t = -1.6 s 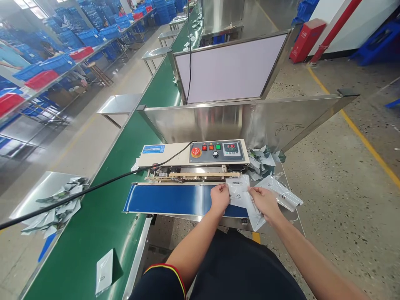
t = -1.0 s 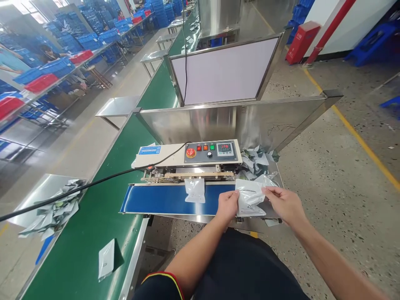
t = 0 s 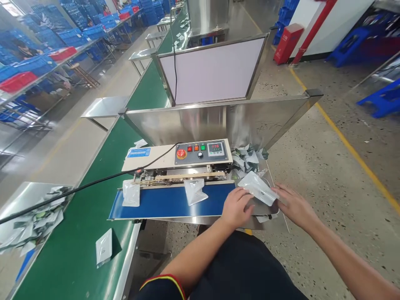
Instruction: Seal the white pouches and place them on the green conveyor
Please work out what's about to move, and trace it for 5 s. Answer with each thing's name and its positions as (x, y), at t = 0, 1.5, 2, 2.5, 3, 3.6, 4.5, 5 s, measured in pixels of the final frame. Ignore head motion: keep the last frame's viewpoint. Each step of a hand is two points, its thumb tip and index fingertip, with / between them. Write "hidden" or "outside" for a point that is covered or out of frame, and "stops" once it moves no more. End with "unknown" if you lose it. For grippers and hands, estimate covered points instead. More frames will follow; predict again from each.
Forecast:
white pouch: (258, 188) (226, 189) (128, 180) stops
white pouch: (104, 247) (104, 247) (104, 247) (127, 242) (170, 232) (241, 192) (95, 207) (95, 207)
white pouch: hidden (61, 293) (61, 293) (61, 293) (61, 293) (61, 293) (61, 293) (81, 239)
left hand: (252, 205)/(253, 197) (210, 188)/(214, 192) (113, 235)/(120, 232) unknown
right hand: (276, 199)/(270, 190) (231, 185)/(233, 187) unknown

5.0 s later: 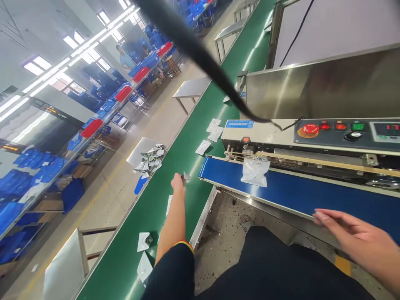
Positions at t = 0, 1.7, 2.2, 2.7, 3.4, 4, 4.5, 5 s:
white pouch: (185, 177) (201, 153) stops
white pouch: (169, 205) (169, 205) (186, 179) (250, 186) outside (349, 194) (201, 155) (201, 155)
white pouch: (144, 268) (144, 268) (144, 268) (144, 268) (144, 268) (144, 268) (176, 208) (185, 200)
left hand: (181, 173)/(182, 175) (230, 174)/(229, 175) (184, 179)/(185, 181) (240, 195)/(243, 199) outside (351, 181)/(353, 189) (186, 198)/(186, 200) (186, 199)/(185, 203)
right hand: (316, 214)/(315, 213) outside unknown

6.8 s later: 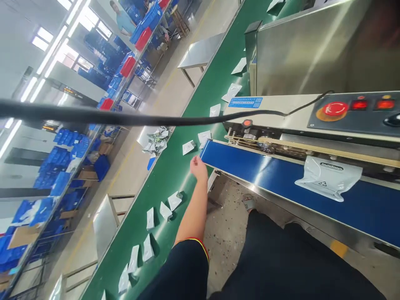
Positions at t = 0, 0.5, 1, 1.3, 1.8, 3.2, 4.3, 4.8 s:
white pouch: (188, 148) (190, 139) (215, 142) outside outside (252, 154) stops
white pouch: (175, 201) (175, 201) (175, 201) (175, 201) (175, 201) (194, 158) outside (239, 153)
white pouch: (166, 211) (166, 211) (166, 211) (166, 211) (166, 211) (166, 211) (166, 211) (173, 187)
left hand: (200, 155)/(199, 154) (193, 138)/(192, 136) (205, 139)/(202, 138) (337, 181)/(323, 174) outside (199, 155)/(200, 154) (367, 174)/(361, 180) unknown

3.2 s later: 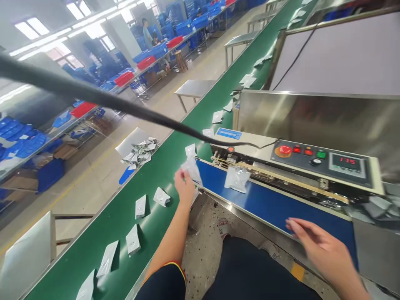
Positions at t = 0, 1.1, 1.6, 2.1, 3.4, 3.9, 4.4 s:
white pouch: (191, 169) (387, 218) (229, 167) (229, 167) (229, 167) hidden hidden
white pouch: (161, 197) (161, 197) (167, 186) (173, 175) (388, 219) (238, 161) (238, 161)
white pouch: (141, 207) (141, 207) (141, 207) (141, 207) (141, 207) (171, 167) (179, 183)
left hand: (187, 171)/(188, 170) (306, 199)/(303, 204) unknown
right hand: (289, 221)/(287, 222) (340, 207)/(342, 215) unknown

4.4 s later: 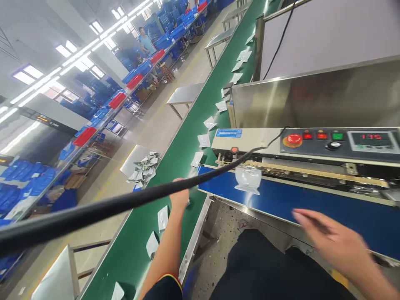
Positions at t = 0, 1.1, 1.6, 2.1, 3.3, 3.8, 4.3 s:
white pouch: (187, 200) outside (256, 175) (256, 175) (256, 175) hidden hidden
white pouch: (164, 238) (164, 238) (164, 238) (183, 173) outside (239, 172) (239, 172)
left hand: (184, 182)/(186, 182) (353, 184)/(349, 194) unknown
right hand: (296, 216)/(296, 214) (384, 197)/(388, 201) unknown

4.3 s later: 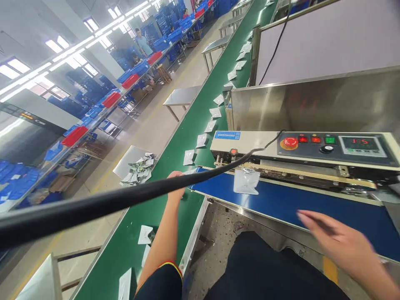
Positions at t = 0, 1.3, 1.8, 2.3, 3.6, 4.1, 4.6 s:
white pouch: hidden (356, 205) (192, 165) stops
white pouch: (161, 229) (161, 229) (178, 201) (200, 166) outside (273, 199) (273, 199)
white pouch: (146, 255) (146, 255) (146, 255) (146, 255) (146, 255) (178, 199) (251, 210)
left hand: (181, 174)/(183, 176) (322, 187)/(322, 193) (188, 165)/(189, 168) (202, 171)/(199, 175) (326, 188)/(324, 199) (181, 201)/(175, 200) (229, 200)/(230, 204)
right hand: (300, 217)/(302, 215) (368, 201)/(369, 206) unknown

